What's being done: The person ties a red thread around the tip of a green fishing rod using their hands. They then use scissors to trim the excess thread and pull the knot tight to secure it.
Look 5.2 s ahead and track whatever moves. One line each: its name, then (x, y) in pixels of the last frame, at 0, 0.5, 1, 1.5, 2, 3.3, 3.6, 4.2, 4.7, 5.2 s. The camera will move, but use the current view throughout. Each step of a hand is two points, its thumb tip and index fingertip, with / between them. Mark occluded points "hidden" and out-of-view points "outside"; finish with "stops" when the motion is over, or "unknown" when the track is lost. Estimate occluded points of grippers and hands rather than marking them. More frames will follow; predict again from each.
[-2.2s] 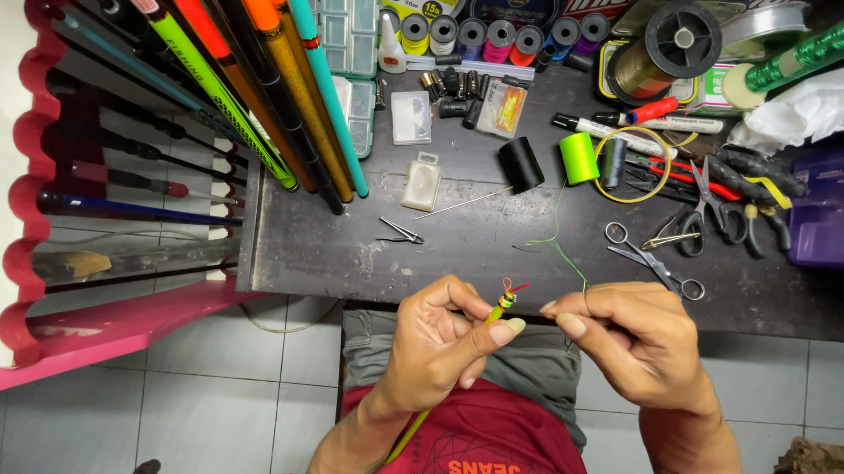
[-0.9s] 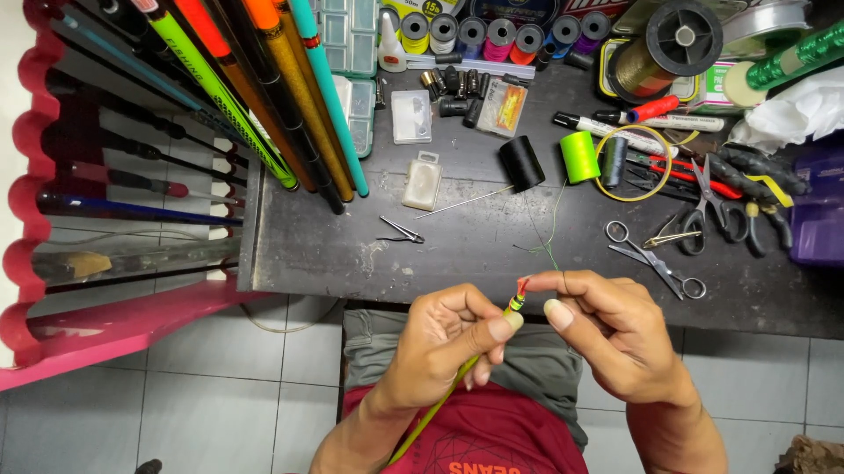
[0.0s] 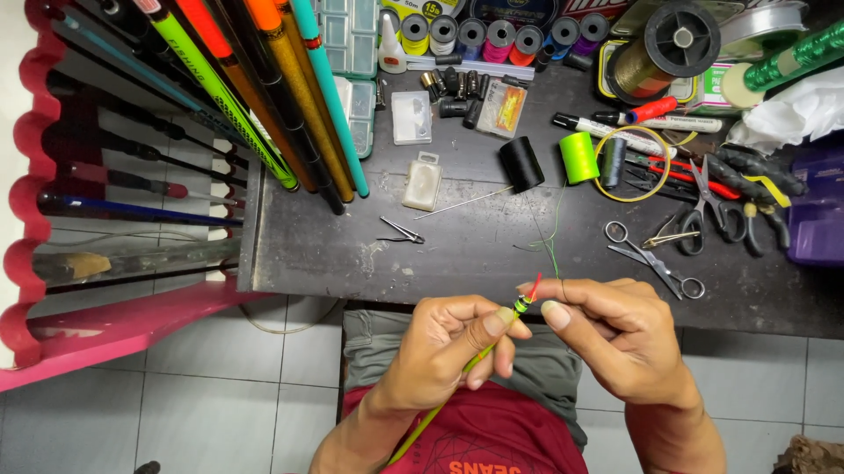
green fishing rod tip section: (456, 381) (456, 380) (454, 379) (463, 378) (469, 376) (426, 339) (413, 339) (402, 353) (410, 329) (418, 321)
loose red thread: hidden hidden (480, 343) (497, 323) hidden hidden hidden (444, 258) hidden hidden
black-handled scissors: (705, 203) (705, 203) (705, 203) (705, 203) (705, 203) (705, 203) (705, 203) (705, 203) (709, 205) (756, 213)
left hand: (504, 315)/(525, 334) (499, 315)/(524, 334) (482, 287)/(506, 370) (505, 291)/(513, 298) (521, 328)/(516, 281) (472, 268)/(474, 240) (447, 262)/(449, 235) (431, 278)/(430, 249) (434, 265)/(435, 236) (455, 243)/(461, 215)
right hand: (550, 310)/(529, 290) (534, 314)/(519, 296) (534, 294)/(523, 291) (542, 291)/(530, 294) (546, 287)/(534, 286) (644, 222)/(639, 230) (674, 241)/(674, 236) (465, 315)/(461, 298) (707, 248)/(726, 213) (732, 247)/(773, 206)

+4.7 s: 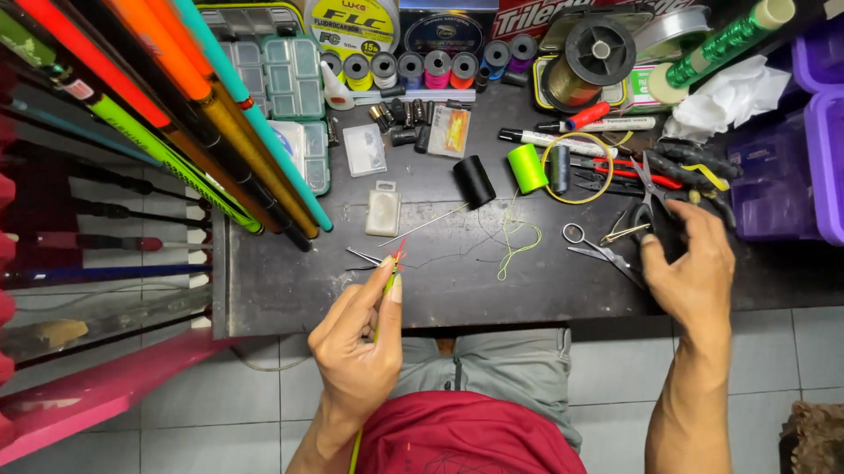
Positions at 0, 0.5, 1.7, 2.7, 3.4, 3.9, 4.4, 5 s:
green fishing rod tip section: (373, 355) (378, 347) (391, 333) (415, 330) (423, 344) (424, 351) (424, 348) (407, 349)
loose red thread: hidden hidden hidden hidden (446, 263) (448, 272) (458, 262) (470, 248)
black-handled scissors: (651, 196) (693, 199) (500, 294) (613, 175) stops
left hand: (392, 289)/(387, 263) (407, 267)/(407, 240) (429, 256)/(434, 229) (446, 272)/(458, 244) (455, 282)/(468, 255) (463, 289)/(473, 264) (460, 286)/(470, 259) (450, 272)/(452, 243)
right hand: (657, 237)/(669, 202) (680, 233)/(709, 191) (517, 313)/(489, 277) (517, 258)/(524, 249) (503, 251)/(531, 232) (496, 251)/(521, 226) (497, 255)/(521, 230) (507, 262)/(518, 220)

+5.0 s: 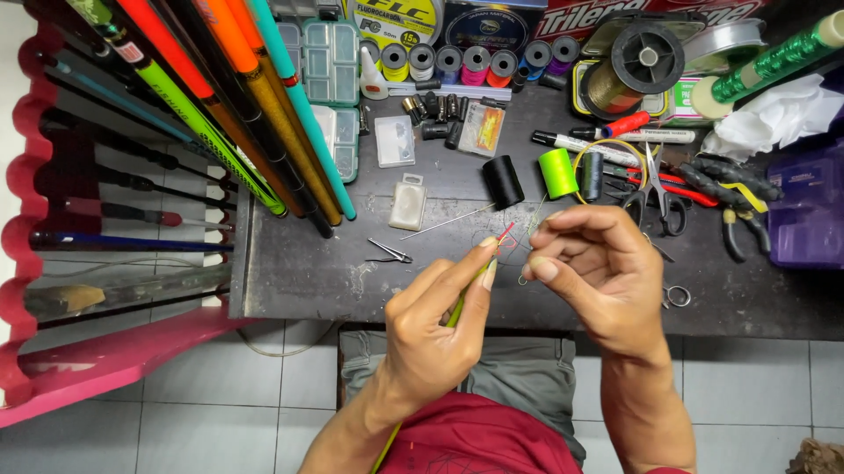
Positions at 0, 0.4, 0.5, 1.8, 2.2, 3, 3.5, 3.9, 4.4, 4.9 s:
green fishing rod tip section: (435, 348) (435, 343) (438, 341) (425, 331) (337, 347) (418, 344) (435, 341) (435, 352) (447, 363) (448, 370)
loose red thread: (509, 249) (502, 252) (515, 263) hidden (360, 259) (375, 269) stops
small silver scissors: (670, 292) (670, 292) (670, 292) (670, 292) (670, 292) (644, 269) (634, 259) (621, 262) (609, 281) (548, 308)
left hand: (484, 272)/(491, 242) (480, 271)/(485, 238) (483, 267)/(489, 234) (449, 246)/(450, 218) (344, 268)/(329, 235) (455, 273)/(455, 242) (465, 276)/(467, 247) (466, 288)/(465, 252) (482, 302)/(494, 289) (481, 314)/(496, 296)
right hand: (541, 268)/(555, 226) (508, 282)/(487, 285) (532, 301)/(500, 288) (532, 282)/(494, 320) (382, 270)/(381, 265) (601, 238)/(599, 236) (638, 267)/(643, 260) (622, 277)/(638, 273) (570, 285)/(570, 285) (512, 290)/(520, 287)

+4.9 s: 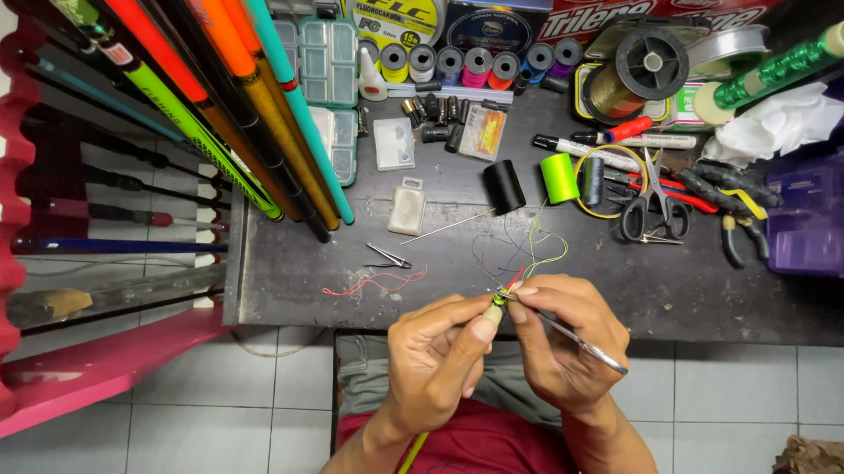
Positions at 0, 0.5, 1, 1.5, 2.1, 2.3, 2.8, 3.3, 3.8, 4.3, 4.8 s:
small silver scissors: (561, 329) (574, 339) (578, 335) (583, 346) (564, 337) (565, 337) (565, 336) (576, 348) (564, 363) (579, 364) (597, 363)
left hand: (485, 326)/(499, 307) (512, 327)/(520, 329) (505, 330)/(511, 318) (508, 333)/(512, 324) (500, 326)/(508, 309) (502, 328)/(508, 319) (500, 332)/(505, 321) (505, 335)/(507, 332) (504, 337)/(503, 331) (514, 344)/(510, 329) (512, 341)/(523, 324)
right hand: (516, 301)/(525, 298) (540, 309)/(541, 310) (529, 304)/(539, 305) (530, 310)/(540, 313) (527, 306)/(531, 307) (536, 305)/(532, 312) (518, 309)/(528, 307) (532, 313)/(537, 314) (540, 308)/(531, 317) (535, 314)/(539, 318) (543, 319)/(558, 319)

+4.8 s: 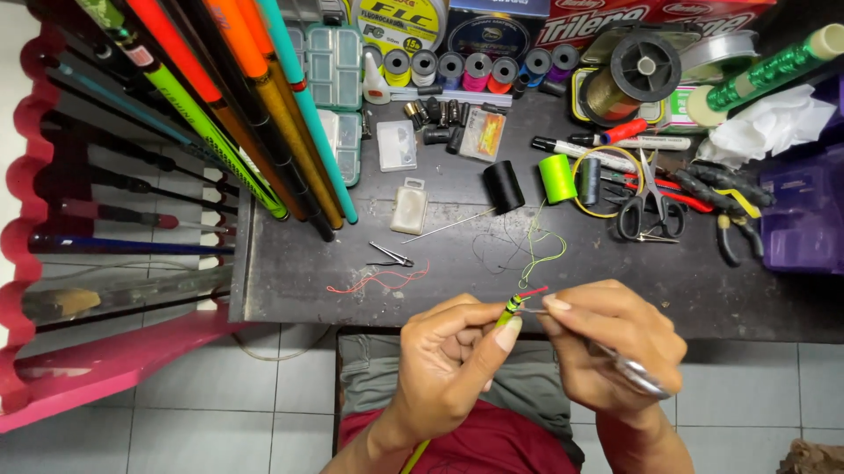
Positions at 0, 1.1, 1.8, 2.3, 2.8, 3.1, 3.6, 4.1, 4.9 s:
small silver scissors: (591, 342) (578, 340) (569, 333) (595, 331) (592, 333) (589, 340) (662, 311) (655, 308) (628, 288)
left hand: (512, 331)/(522, 315) (520, 332)/(527, 317) (519, 322)/(513, 302) (515, 323)/(516, 300) (515, 326)/(527, 310) (521, 326)/(530, 313) (522, 324)/(525, 293) (508, 324)/(527, 303) (500, 322)/(520, 299)
right hand: (542, 310)/(555, 309) (535, 308)/(545, 306) (539, 300)/(537, 295) (546, 297)/(555, 296) (542, 300)/(552, 298) (542, 305)/(551, 302) (613, 287)/(617, 282) (613, 289)/(620, 280) (599, 285)/(599, 275)

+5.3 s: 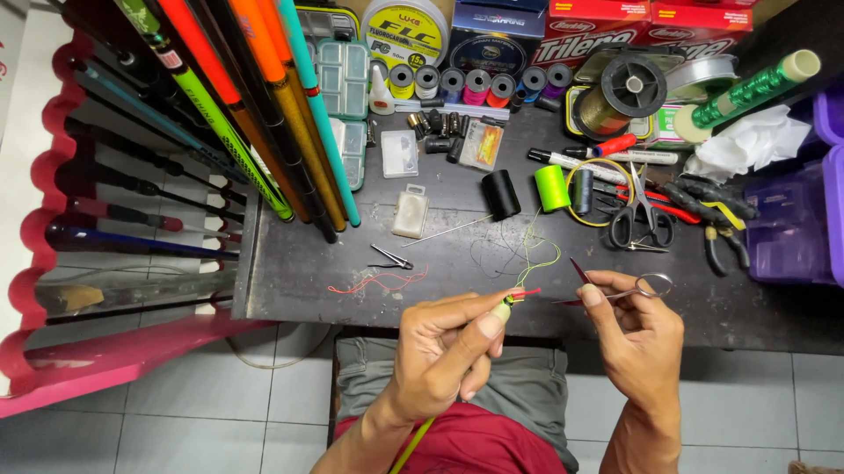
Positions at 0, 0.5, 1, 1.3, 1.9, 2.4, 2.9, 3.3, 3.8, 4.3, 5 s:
green fishing rod tip section: (451, 384) (453, 387) (452, 385) (452, 385) (450, 380) (450, 381) (447, 374) (441, 363) (444, 366) (444, 363) (442, 355)
small silver scissors: (617, 292) (618, 293) (615, 292) (614, 293) (613, 291) (610, 291) (611, 288) (633, 266) (628, 265) (639, 274) (610, 268)
left hand: (496, 318)/(522, 293) (495, 318)/(526, 297) (493, 314)/(518, 338) (476, 298)/(498, 335) (490, 304)/(524, 291) (491, 309)/(522, 289) (496, 310)/(515, 284) (490, 298)/(486, 260) (487, 297)/(501, 277) (497, 299)/(477, 262) (466, 279)/(474, 275)
right hand: (589, 290)/(590, 278) (590, 293)/(589, 281) (586, 294)/(584, 284) (585, 293)/(583, 281) (584, 290)/(580, 283) (583, 291)/(581, 283) (587, 285)/(586, 277) (618, 270)/(631, 257) (611, 271)/(624, 259) (623, 273)/(636, 261) (646, 249)/(646, 238)

